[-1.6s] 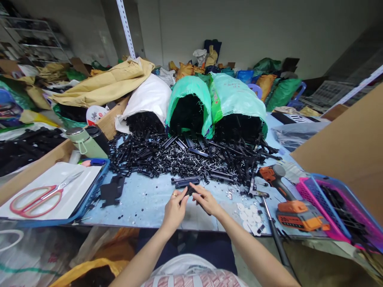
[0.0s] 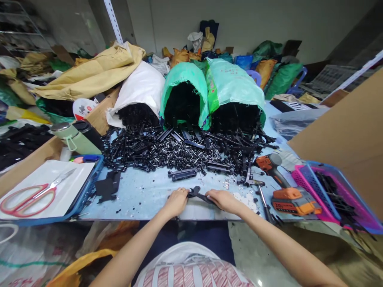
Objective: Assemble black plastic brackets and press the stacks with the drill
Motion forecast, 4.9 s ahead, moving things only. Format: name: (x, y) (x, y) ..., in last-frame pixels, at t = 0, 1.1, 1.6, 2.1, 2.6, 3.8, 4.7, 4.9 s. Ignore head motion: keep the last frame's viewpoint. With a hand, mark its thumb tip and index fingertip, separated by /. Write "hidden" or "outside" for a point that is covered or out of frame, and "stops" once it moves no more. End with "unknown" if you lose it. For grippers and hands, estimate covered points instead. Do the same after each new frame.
left hand: (186, 198)/(191, 192) (200, 209)/(195, 193) (200, 206)/(195, 195) (207, 174)/(209, 175) (174, 188)/(173, 186) (173, 197)/(175, 193) (176, 200)/(178, 192) (192, 205)/(192, 193)
right hand: (208, 200)/(205, 198) (205, 205)/(208, 201) (216, 198)/(218, 193) (226, 194)/(224, 187) (226, 188)/(226, 195) (233, 194)/(232, 194) (198, 195)/(198, 198) (200, 203)/(196, 197)

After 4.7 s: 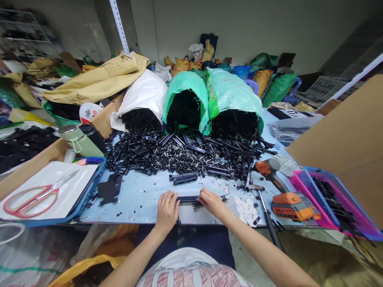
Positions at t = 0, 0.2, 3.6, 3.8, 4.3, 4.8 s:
wide black plastic channel bar: (188, 199) (188, 200) (184, 195) (184, 195) (186, 195) (192, 223)
thin black plastic link arm: (178, 216) hidden (178, 202) (178, 202) (181, 206) (182, 235)
forked black plastic arm: (211, 201) (212, 201) (214, 201) (214, 201) (211, 201) (212, 226)
left hand: (178, 202)/(180, 195) (194, 208)/(194, 196) unknown

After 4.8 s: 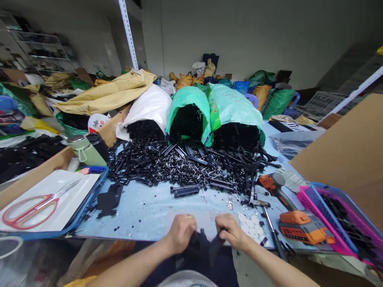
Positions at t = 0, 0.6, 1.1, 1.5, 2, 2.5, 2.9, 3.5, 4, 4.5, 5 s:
wide black plastic channel bar: (194, 242) (197, 209) (181, 199) stops
forked black plastic arm: (215, 246) (206, 211) hidden hidden hidden hidden hidden hidden hidden hidden hidden
wide black plastic channel bar: hidden hidden (191, 154) (198, 154) (206, 223) (204, 214) (202, 213) (195, 223) (193, 217) (185, 215) (184, 215)
thin black plastic link arm: hidden hidden hidden (149, 183) (169, 208) (188, 210) (186, 210) (181, 216) (182, 233) hidden hidden
forked black plastic arm: hidden hidden hidden hidden hidden hidden hidden hidden (238, 169) (234, 190) (207, 227)
left hand: (192, 219)/(195, 230) (205, 218)/(198, 200) (169, 185)/(168, 178) (147, 185)/(149, 184) (172, 206)/(172, 209) (191, 212)/(191, 202) (189, 210)/(191, 200) (182, 215)/(180, 201) (187, 217)/(193, 212) (192, 218)/(195, 213) (196, 220)/(199, 211)
right hand: (222, 232)/(222, 234) (212, 184)/(210, 180) (195, 159)/(196, 159) (201, 159)/(200, 154) (215, 232)/(205, 232) (202, 206)/(200, 194) (198, 212)/(193, 198) (202, 206)/(198, 194) (237, 175)/(239, 169) (235, 198)/(237, 194) (210, 234)/(214, 228)

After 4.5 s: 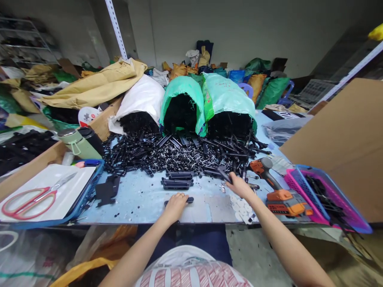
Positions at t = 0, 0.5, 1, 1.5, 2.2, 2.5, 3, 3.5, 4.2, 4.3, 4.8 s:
wide black plastic channel bar: (181, 201) (180, 201) (177, 203) (185, 200) (185, 200) (186, 200) (187, 200) (188, 202) (186, 202) (186, 217) (194, 216)
thin black plastic link arm: hidden hidden hidden (178, 212) (178, 212) (178, 212) (179, 213) (178, 220) (178, 231) (178, 233) hidden
forked black plastic arm: (225, 175) (200, 209) (195, 203) (204, 206) (204, 205) (204, 205) (204, 205) (210, 205) (202, 206) (202, 222) (200, 222)
left hand: (187, 202)/(189, 198) (190, 204)/(193, 196) (193, 207)/(189, 198) (185, 162)/(183, 162) (167, 196)/(170, 197) (168, 197)/(171, 199) (175, 201)/(177, 198) (197, 213)/(196, 196) (191, 205)/(186, 202) (189, 205)/(185, 210) (185, 222)/(191, 203)
right hand: (226, 183)/(228, 179) (203, 214)/(207, 209) (199, 206)/(202, 201) (206, 210)/(209, 205) (198, 179)/(197, 175) (201, 187)/(199, 184) (201, 196)/(200, 200) (203, 209)/(199, 199) (202, 210)/(209, 205) (205, 215)/(210, 212) (186, 193)/(183, 187)

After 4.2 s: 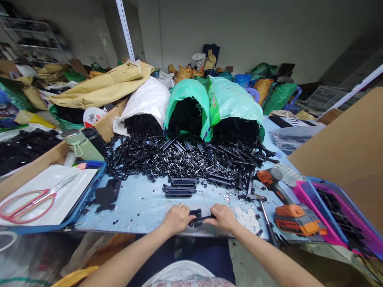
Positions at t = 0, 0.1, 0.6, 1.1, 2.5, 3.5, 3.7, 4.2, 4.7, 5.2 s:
wide black plastic channel bar: (189, 214) (189, 232) (198, 233) (180, 202) (176, 199) stops
forked black plastic arm: (205, 218) (206, 238) (204, 239) hidden hidden hidden hidden hidden hidden hidden
wide black plastic channel bar: hidden hidden hidden (213, 176) (192, 215) (196, 214) (195, 210) (198, 212) (203, 212) (198, 211)
thin black plastic link arm: hidden hidden hidden hidden (179, 219) (184, 204) (184, 211) (186, 208) (183, 206) (186, 201)
left hand: (194, 217)/(189, 213) (193, 218)/(187, 223) (189, 239)/(195, 216) (183, 206)/(186, 195) (174, 223)/(183, 211) (182, 209)/(185, 198) (192, 213)/(183, 196) (191, 211)/(187, 201) (187, 206)/(190, 197) (190, 199)/(193, 189)
right hand: (205, 222)/(213, 217) (209, 231)/(214, 227) (190, 204)/(186, 197) (214, 179)/(211, 170) (189, 220)/(186, 209) (194, 200)/(189, 195) (194, 199)/(190, 193) (194, 200)/(192, 193) (197, 207)/(191, 195) (193, 209)/(193, 191)

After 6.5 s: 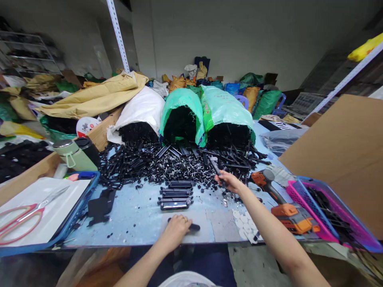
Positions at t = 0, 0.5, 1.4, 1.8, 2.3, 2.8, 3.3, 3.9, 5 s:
wide black plastic channel bar: (187, 226) (183, 218) (181, 221) (184, 221) (185, 220) (186, 220) (188, 218) (193, 237) (184, 242)
thin black plastic link arm: hidden hidden hidden (177, 234) (178, 233) (178, 233) hidden hidden (175, 257)
forked black plastic arm: (217, 170) (205, 225) (204, 218) (206, 225) (206, 225) (206, 225) (204, 224) (199, 231) (200, 241)
left hand: (189, 228)/(193, 223) (195, 223)/(196, 213) (201, 233)/(196, 218) (139, 186)/(139, 185) (168, 217)/(169, 210) (170, 225)/(174, 218) (194, 226)/(192, 215) (175, 226)/(186, 236) (183, 227)/(178, 238)
right hand: (217, 174)/(216, 174) (207, 231)/(211, 226) (207, 224)/(211, 218) (207, 207)/(206, 206) (205, 193)/(203, 191) (200, 216)/(199, 218) (205, 225)/(212, 221) (207, 219)/(194, 220) (207, 235)/(210, 235)

